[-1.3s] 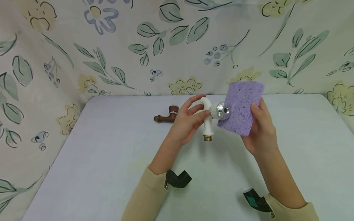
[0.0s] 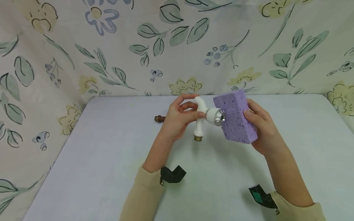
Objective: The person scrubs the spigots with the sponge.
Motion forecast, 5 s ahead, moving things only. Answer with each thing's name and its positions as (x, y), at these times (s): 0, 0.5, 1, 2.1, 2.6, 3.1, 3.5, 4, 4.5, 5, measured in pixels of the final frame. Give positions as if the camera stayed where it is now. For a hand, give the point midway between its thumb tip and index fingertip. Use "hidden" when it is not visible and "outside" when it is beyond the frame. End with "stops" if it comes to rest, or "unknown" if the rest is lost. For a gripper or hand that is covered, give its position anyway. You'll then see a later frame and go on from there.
purple sponge: (236, 117) (236, 126) (233, 126) (233, 118) (233, 116) (233, 114) (233, 115) (233, 116) (233, 114) (238, 112)
white spigot: (203, 115) (199, 117) (199, 118) (196, 119) (197, 117) (197, 113) (202, 116) (205, 115) stops
left hand: (202, 106) (199, 108) (201, 110) (200, 108) (197, 107) (193, 103) (200, 107) (200, 104) (202, 105) (203, 106)
right hand: (240, 106) (230, 118) (227, 120) (226, 122) (224, 120) (232, 120) (233, 112) (238, 104) (235, 105) (240, 100)

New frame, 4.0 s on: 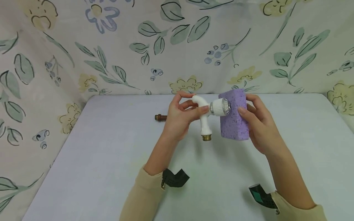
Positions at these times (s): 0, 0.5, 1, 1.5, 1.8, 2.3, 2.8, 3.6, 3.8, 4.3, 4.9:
purple sponge: (234, 115) (233, 113) (239, 111) (240, 110) (241, 111) (243, 108) (263, 104) (270, 102) (271, 102) (273, 102) (274, 104)
white spigot: (206, 114) (206, 113) (208, 114) (209, 115) (209, 117) (208, 113) (206, 111) (210, 110) (214, 110) (214, 108) (219, 113)
left hand: (200, 103) (203, 104) (203, 105) (205, 106) (205, 107) (200, 106) (202, 105) (204, 102) (208, 102) (218, 105) (224, 117)
right hand: (238, 103) (236, 104) (241, 99) (241, 100) (241, 100) (247, 97) (266, 91) (274, 90) (275, 90) (278, 91) (281, 94)

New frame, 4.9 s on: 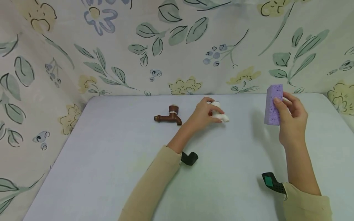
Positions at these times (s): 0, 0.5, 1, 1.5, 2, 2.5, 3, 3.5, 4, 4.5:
purple sponge: (273, 105) (272, 105) (269, 106) (265, 106) (264, 106) (263, 106) (262, 106) (261, 107) (254, 107) (235, 113)
white spigot: (218, 114) (218, 116) (210, 118) stops
brown spigot: (170, 117) (170, 117) (170, 117) (170, 117) (170, 117) (171, 118) (170, 114) (174, 118) (177, 107) (186, 105)
left hand: (223, 118) (221, 120) (218, 115) (199, 111) (172, 110) (167, 119) (168, 119) (166, 119) (168, 112) (178, 112)
right hand: (280, 94) (279, 95) (276, 95) (271, 95) (269, 95) (269, 95) (267, 95) (265, 95) (256, 96) (236, 102)

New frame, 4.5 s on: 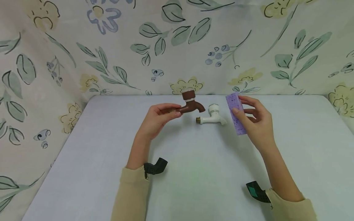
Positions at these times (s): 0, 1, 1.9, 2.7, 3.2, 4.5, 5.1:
purple sponge: (237, 114) (226, 111) (225, 110) (225, 110) (224, 110) (220, 113) (217, 115)
brown spigot: (190, 105) (205, 105) (207, 108) (209, 116) (206, 112) (207, 100) (206, 98)
left hand: (180, 112) (192, 110) (196, 113) (202, 117) (200, 115) (200, 112) (201, 111)
right hand: (238, 102) (221, 111) (220, 111) (222, 110) (221, 112) (216, 115) (215, 117)

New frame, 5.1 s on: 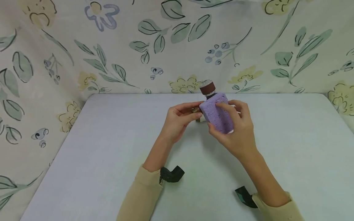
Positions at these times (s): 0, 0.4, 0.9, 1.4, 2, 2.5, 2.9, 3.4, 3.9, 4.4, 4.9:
purple sponge: (217, 114) (218, 116) (217, 121) (217, 126) (219, 121) (222, 119) (232, 111) (232, 111) (233, 113) (235, 120) (239, 116)
brown spigot: (207, 96) (202, 105) (197, 110) (196, 110) (199, 108) (197, 110) (202, 111) (202, 112) (203, 114) (205, 116) (206, 113)
left hand: (201, 109) (193, 104) (191, 98) (192, 99) (194, 100) (193, 102) (195, 104) (195, 104) (199, 105) (199, 107) (199, 104)
right hand: (215, 115) (216, 119) (216, 119) (214, 123) (218, 117) (220, 116) (231, 105) (232, 106) (228, 112) (234, 110) (244, 104)

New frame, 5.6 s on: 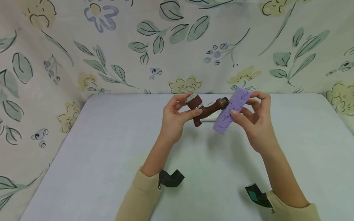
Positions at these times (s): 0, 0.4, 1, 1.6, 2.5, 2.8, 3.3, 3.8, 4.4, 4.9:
purple sponge: (232, 110) (234, 105) (232, 108) (233, 105) (226, 106) (227, 107) (222, 113) (220, 114) (221, 117) (222, 116)
right hand: (242, 103) (234, 106) (230, 110) (234, 106) (226, 107) (226, 108) (220, 117) stops

